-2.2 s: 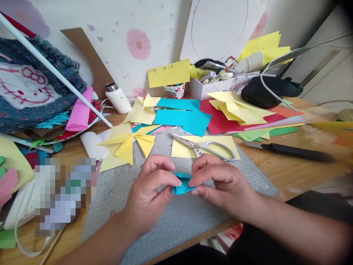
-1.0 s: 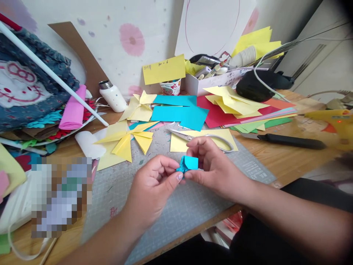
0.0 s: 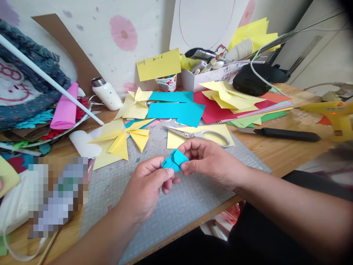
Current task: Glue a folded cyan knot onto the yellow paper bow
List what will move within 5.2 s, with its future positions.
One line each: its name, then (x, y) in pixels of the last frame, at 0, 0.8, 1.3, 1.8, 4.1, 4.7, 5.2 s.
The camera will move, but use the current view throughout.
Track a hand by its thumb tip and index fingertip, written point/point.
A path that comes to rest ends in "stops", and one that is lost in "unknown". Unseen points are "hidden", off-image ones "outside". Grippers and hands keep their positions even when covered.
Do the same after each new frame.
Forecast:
folded cyan paper knot: (175, 161) (174, 171) (176, 170) (179, 165) hidden hidden (162, 160)
yellow hot glue gun: (336, 114) (336, 114) (336, 114) (336, 114) (318, 111) outside (269, 147)
left hand: (174, 171)/(173, 177) (181, 174)/(176, 179) (185, 176)/(178, 181) (185, 173)/(184, 174) unknown
right hand: (180, 172)/(178, 156) (187, 183)/(188, 179) (179, 176)/(184, 167) (181, 172)/(188, 159) (337, 116)/(341, 114) outside (262, 173)/(249, 161)

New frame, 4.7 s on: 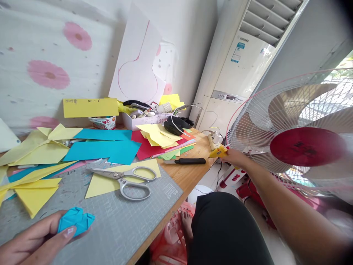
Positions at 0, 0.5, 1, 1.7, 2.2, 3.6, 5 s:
folded cyan paper knot: hidden (63, 222) (60, 218) (60, 219) (58, 225) (61, 221) (82, 228)
yellow hot glue gun: (219, 152) (157, 181) (118, 211) (115, 215) (116, 213) (126, 215) (100, 189)
right hand: (219, 153)/(221, 152) (158, 201)/(152, 194) (126, 224)/(112, 218) (124, 224)/(112, 220) (122, 226)/(111, 219) (133, 223)/(128, 227) (96, 225)/(104, 203)

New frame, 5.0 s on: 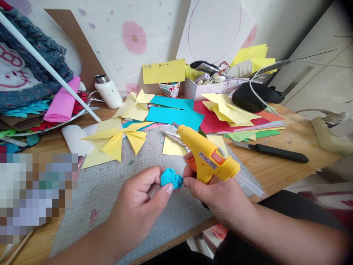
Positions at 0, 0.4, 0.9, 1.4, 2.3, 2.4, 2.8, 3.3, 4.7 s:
folded cyan paper knot: (172, 179) (172, 179) (173, 180) (174, 183) (152, 168) (152, 169) (151, 168) (154, 168) (181, 198)
yellow hot glue gun: (207, 155) (203, 155) (204, 154) (204, 154) (212, 195) (211, 193) (208, 195) (209, 190) (207, 155)
left hand: (170, 184)/(169, 193) (172, 184)/(174, 191) (171, 186)/(171, 194) (173, 187)/(168, 196) (149, 172)/(142, 190) (148, 173)/(142, 190) (147, 173)/(140, 192) (149, 172)/(142, 191) (177, 201)/(164, 207)
right hand: (184, 183)/(186, 164) (183, 180)/(186, 163) (185, 179)/(185, 162) (183, 180)/(185, 166) (196, 201)/(187, 194) (197, 201)/(187, 196) (197, 198)/(197, 207) (197, 197)/(203, 208) (183, 188)/(180, 163)

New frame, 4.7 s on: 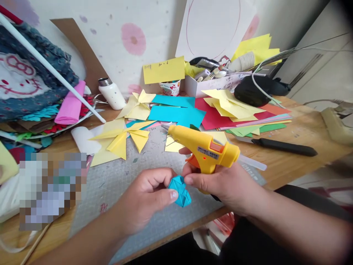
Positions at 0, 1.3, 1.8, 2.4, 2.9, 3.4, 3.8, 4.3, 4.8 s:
folded cyan paper knot: (180, 191) (174, 177) (166, 165) (164, 165) (163, 165) (164, 159) (166, 161) (164, 164) (178, 179)
yellow hot glue gun: (205, 149) (201, 146) (225, 161) (216, 181) (214, 182) (220, 182) (216, 185) (216, 193) (220, 151)
left hand: (177, 193)/(165, 200) (173, 170)/(171, 179) (161, 156)/(161, 165) (158, 156)/(159, 168) (158, 156)/(160, 169) (157, 154)/(161, 165) (159, 156)/(164, 167) (157, 157)/(160, 168) (170, 171)/(169, 184)
right hand: (181, 181)/(179, 158) (181, 174)/(185, 156) (202, 180)/(199, 170) (202, 192)/(205, 193) (202, 189)/(215, 197) (209, 195)/(217, 202) (202, 194)/(209, 199) (205, 203)/(214, 211) (198, 169)/(199, 156)

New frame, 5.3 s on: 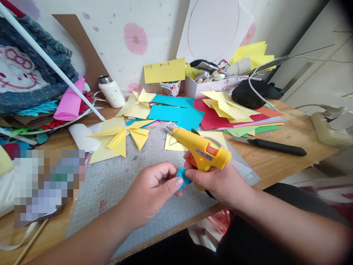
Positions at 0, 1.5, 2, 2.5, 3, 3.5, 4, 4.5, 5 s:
folded cyan paper knot: (183, 177) (179, 171) outside (178, 259) (198, 243) (188, 241) (196, 246) (177, 239) (218, 241)
yellow hot glue gun: (201, 150) (277, 160) hidden hidden hidden hidden outside hidden hidden
left hand: (182, 177)/(178, 187) (180, 168)/(176, 180) (232, 252)/outside outside (182, 251)/(182, 257) (166, 257)/(173, 260) (176, 256)/(178, 258) (160, 251)/(165, 258) (211, 261)/(205, 258)
right hand: (186, 175)/(187, 160) (242, 177)/(238, 161) outside/(235, 215) unknown

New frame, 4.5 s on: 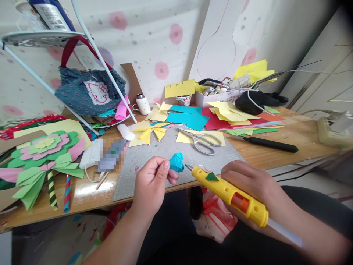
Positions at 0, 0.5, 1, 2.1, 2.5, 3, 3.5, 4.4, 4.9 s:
folded cyan paper knot: (176, 162) (195, 164) (191, 174) (192, 192) (157, 182) (173, 148) (170, 135) (170, 137) (122, 115)
yellow hot glue gun: (229, 194) (230, 154) (218, 157) (231, 175) (296, 126) (310, 127) (299, 120) hidden hidden
left hand: (169, 161)/(171, 171) (190, 167)/(189, 174) (193, 175)/(191, 185) (195, 190)/(193, 200) (163, 182)/(163, 191) (179, 149)/(173, 159) (169, 136)/(174, 135) (169, 139)/(172, 131) (124, 116)/(120, 114)
right hand: (223, 198)/(223, 192) (200, 170)/(207, 160) (198, 179)/(197, 166) (204, 199)/(201, 175) (271, 141)/(272, 142) (303, 131)/(308, 131) (270, 134)/(269, 130) (169, 138)/(171, 133) (148, 130)/(148, 127)

